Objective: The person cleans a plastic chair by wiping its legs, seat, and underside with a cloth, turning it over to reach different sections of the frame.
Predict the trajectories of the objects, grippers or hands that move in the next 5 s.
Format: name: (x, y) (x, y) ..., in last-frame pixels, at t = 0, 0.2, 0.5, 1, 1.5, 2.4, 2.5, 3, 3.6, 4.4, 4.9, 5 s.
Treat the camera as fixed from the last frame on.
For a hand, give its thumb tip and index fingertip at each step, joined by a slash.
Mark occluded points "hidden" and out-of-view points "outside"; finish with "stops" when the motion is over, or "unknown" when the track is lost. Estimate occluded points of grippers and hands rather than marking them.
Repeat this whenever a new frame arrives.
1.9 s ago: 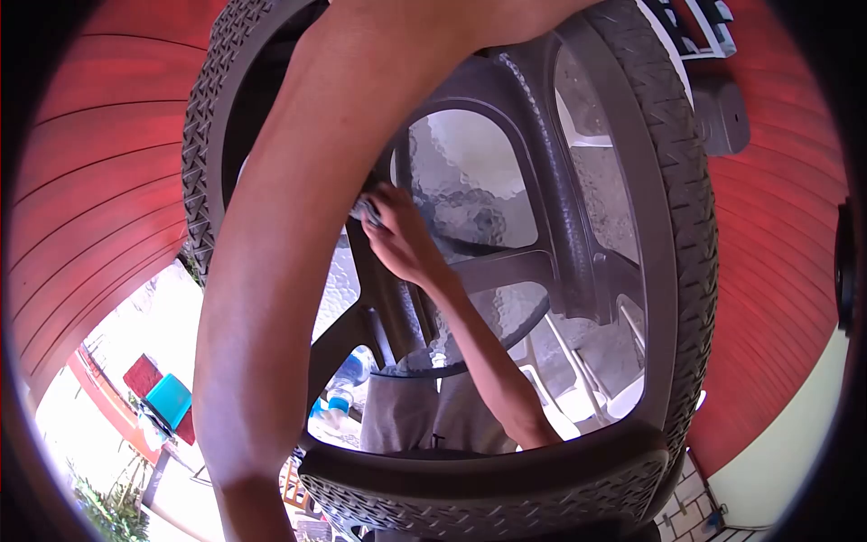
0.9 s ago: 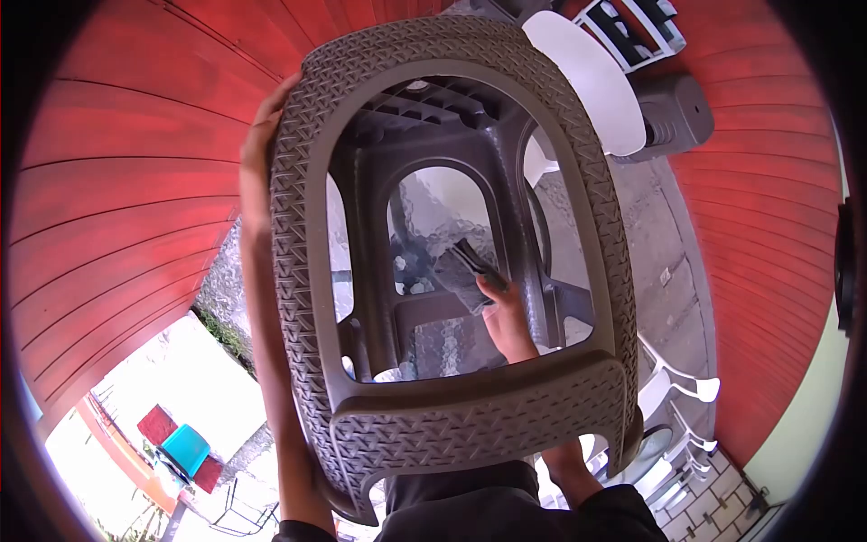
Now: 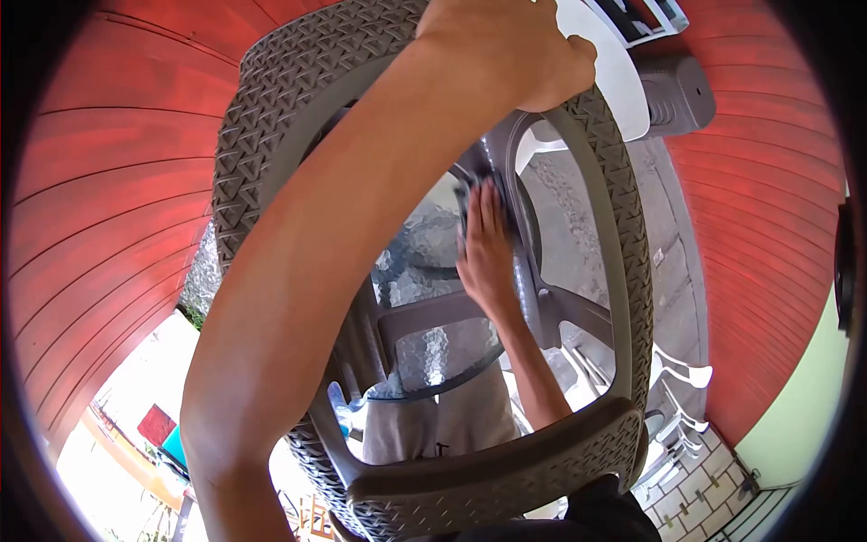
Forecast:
brown plastic stool with woven pattern: (440, 278) (441, 267) (435, 263) (447, 272) (444, 266) (431, 260) (419, 264) (412, 267) (417, 293) (437, 298) stops
dark grey cloth: (474, 201) (463, 149) (491, 241) (501, 259) (521, 322) (433, 138) (440, 137) (375, 286) (354, 209) (458, 351) (409, 353) (416, 365)
left hand: (573, 40)/(525, 9) (572, 34)/(522, 15) (552, 40)/(505, 17) (539, 29)/(521, 17) (525, 53)/(527, 33) (425, 134)/(434, 103) (407, 145)/(418, 114) (340, 229)/(354, 191) (319, 295)/(330, 258) (307, 329)/(317, 291) (303, 330)/(314, 291) (307, 322)/(317, 283)
right hand: (476, 235)/(479, 187) (461, 186)/(464, 138) (480, 273)/(493, 234) (485, 292)/(500, 254) (501, 347)/(522, 320) (424, 174)/(431, 132) (425, 170)/(439, 131) (379, 335)/(369, 302) (356, 252)/(343, 213) (460, 370)/(459, 348) (413, 369)/(412, 340) (420, 381)/(420, 354)

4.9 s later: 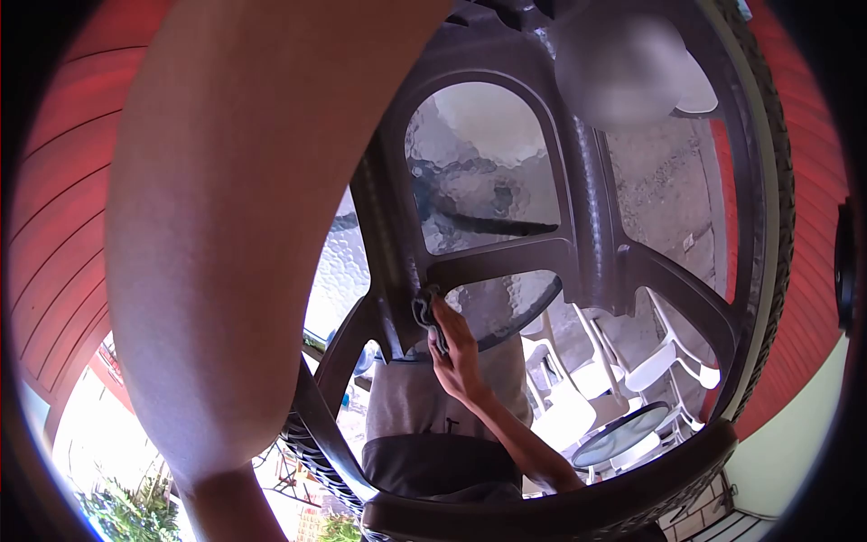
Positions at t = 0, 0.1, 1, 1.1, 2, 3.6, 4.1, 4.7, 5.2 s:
brown plastic stool with woven pattern: (488, 257) (493, 253) (505, 260) (508, 265) (510, 253) (509, 240) (524, 242) (545, 244) (590, 284)
dark grey cloth: (429, 314) (435, 328) (520, 263) (539, 257) (584, 231) (438, 262) (497, 274) (566, 289) (560, 255)
left hand: (285, 295)/(306, 236) (290, 284)/(312, 224) (392, 174)/(422, 108) (438, 139)/(461, 81) (593, 28)/(587, 6) outside unknown
right hand: (432, 333)/(434, 299) (438, 347)/(441, 316) (504, 280)/(524, 246) (525, 274)/(548, 241) (576, 256)/(588, 224) (456, 308)/(435, 260) unknown

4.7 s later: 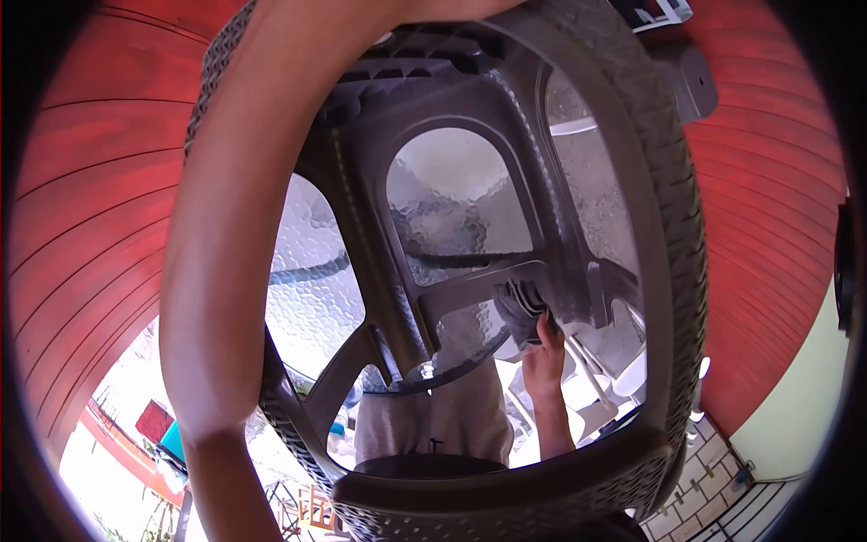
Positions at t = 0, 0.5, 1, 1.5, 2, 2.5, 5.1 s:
brown plastic stool with woven pattern: (461, 278) (487, 301) (450, 300) (442, 306) (425, 300) (421, 295) hidden
dark grey cloth: (522, 309) (511, 280) (498, 248) (486, 274) (482, 279) (493, 284) hidden
left hand: outside outside outside (628, 70)/(588, 18) (635, 69)/(576, 27) (605, 32)/outside unknown
right hand: (540, 316)/(528, 302) (482, 309)/(483, 288) (486, 295)/(492, 244) (478, 323)/(482, 276) (448, 302)/(475, 262) (477, 307)/(490, 271) unknown

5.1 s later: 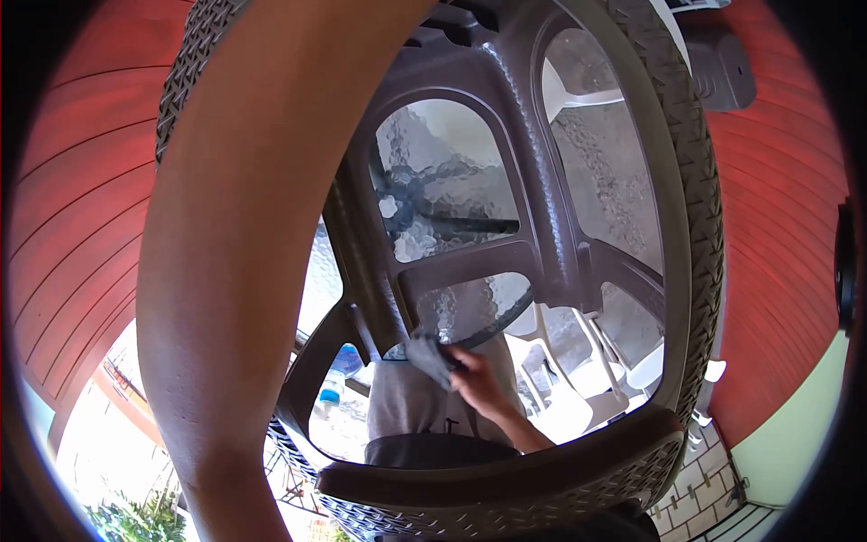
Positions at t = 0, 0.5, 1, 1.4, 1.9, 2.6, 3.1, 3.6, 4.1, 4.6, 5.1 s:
brown plastic stool with woven pattern: hidden hidden (459, 255) (454, 255) (458, 259) (464, 267) (466, 262) (476, 219) (445, 194) (445, 183) (452, 184)
dark grey cloth: hidden hidden (405, 297) (455, 386) (489, 348) (541, 283) (515, 325) (550, 228) (549, 162) (525, 120) (402, 105)

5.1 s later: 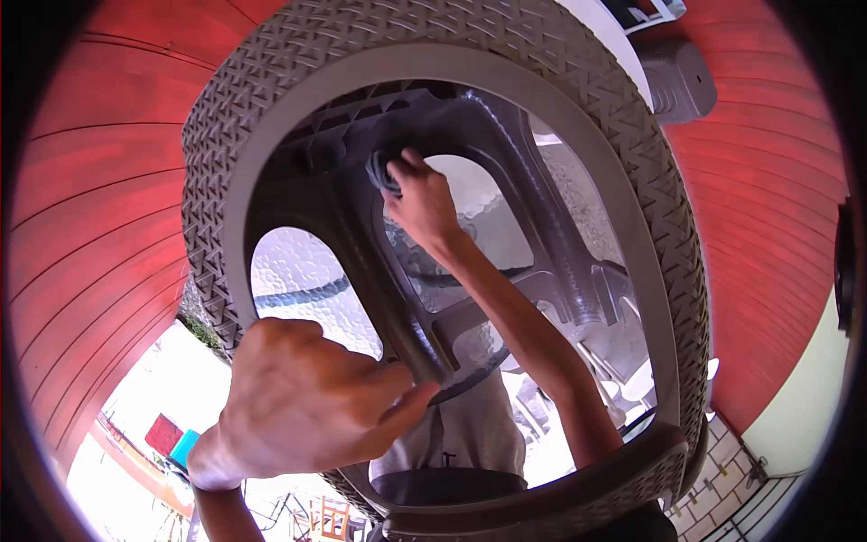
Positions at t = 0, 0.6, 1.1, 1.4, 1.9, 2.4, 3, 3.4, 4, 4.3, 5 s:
brown plastic stool with woven pattern: (454, 264) (461, 283) (478, 304) (471, 294) (468, 288) (435, 300) (448, 296) (438, 285) (432, 285) (431, 286) (452, 276)
dark grey cloth: (386, 169) (463, 306) (477, 313) (548, 258) (488, 305) (510, 291) (499, 292) (514, 290) (481, 201) (524, 319) (428, 136)
left hand: (418, 389)/(357, 404) (410, 375)/(354, 405) (399, 368)/(378, 382) (290, 318)/(264, 223) (257, 378)/(225, 308) (294, 273)/(263, 212) (342, 259)/(315, 227) (395, 211)/(401, 162) (418, 214)/(415, 159) (417, 213)/(414, 157) (410, 205)/(407, 159)
right hand: (388, 205)/(389, 184) (464, 323)/(464, 306) (475, 317)/(475, 307) (542, 265)/(548, 259) (488, 313)/(492, 305) (493, 314)/(507, 290) (495, 303)/(501, 283) (511, 321)/(508, 289) (476, 257)/(483, 213) (505, 342)/(518, 311) (426, 160)/(437, 117)

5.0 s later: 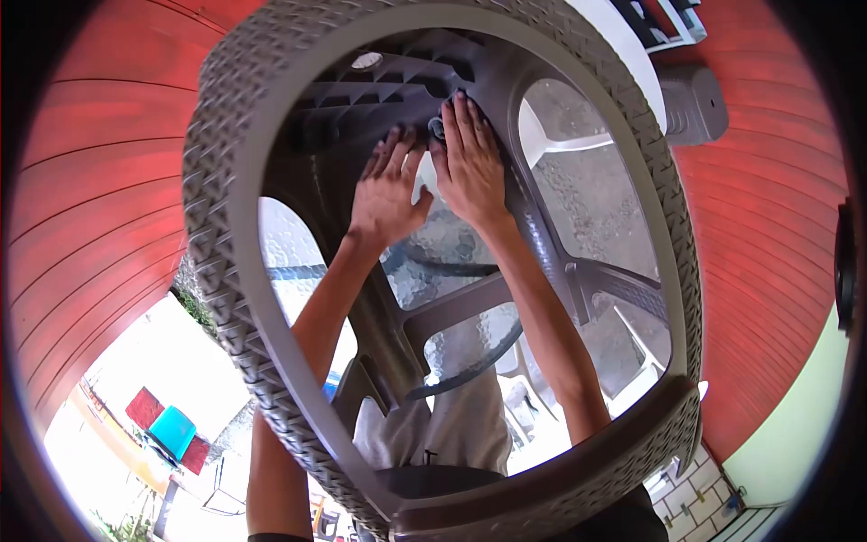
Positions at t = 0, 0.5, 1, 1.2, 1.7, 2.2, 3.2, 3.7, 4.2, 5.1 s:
brown plastic stool with woven pattern: (454, 264) (451, 261) (449, 267) (450, 269) (451, 285) (456, 296) (462, 300) (464, 298) (465, 300) (479, 294)
dark grey cloth: (444, 125) (377, 146) (369, 147) (362, 212) (367, 211) (427, 360) (509, 316) (435, 325) (445, 376) (544, 287)
left hand: (419, 190)/(421, 144) (333, 225)/(315, 201) (333, 199)/(327, 190) (336, 199)/(331, 196) (339, 202)/(335, 199) (340, 204)/(336, 198) (341, 202)/(339, 198) (347, 199)/(340, 190) (349, 197)/(340, 191) (359, 191)/(347, 181)
right hand: (439, 148)/(455, 106) (384, 172)/(385, 133) (372, 175)/(373, 137) (364, 253)/(353, 220) (370, 259)/(359, 221) (418, 386)/(410, 355) (506, 344)/(502, 339) (444, 334)/(435, 310) (456, 382)/(447, 377) (555, 288)/(560, 274)

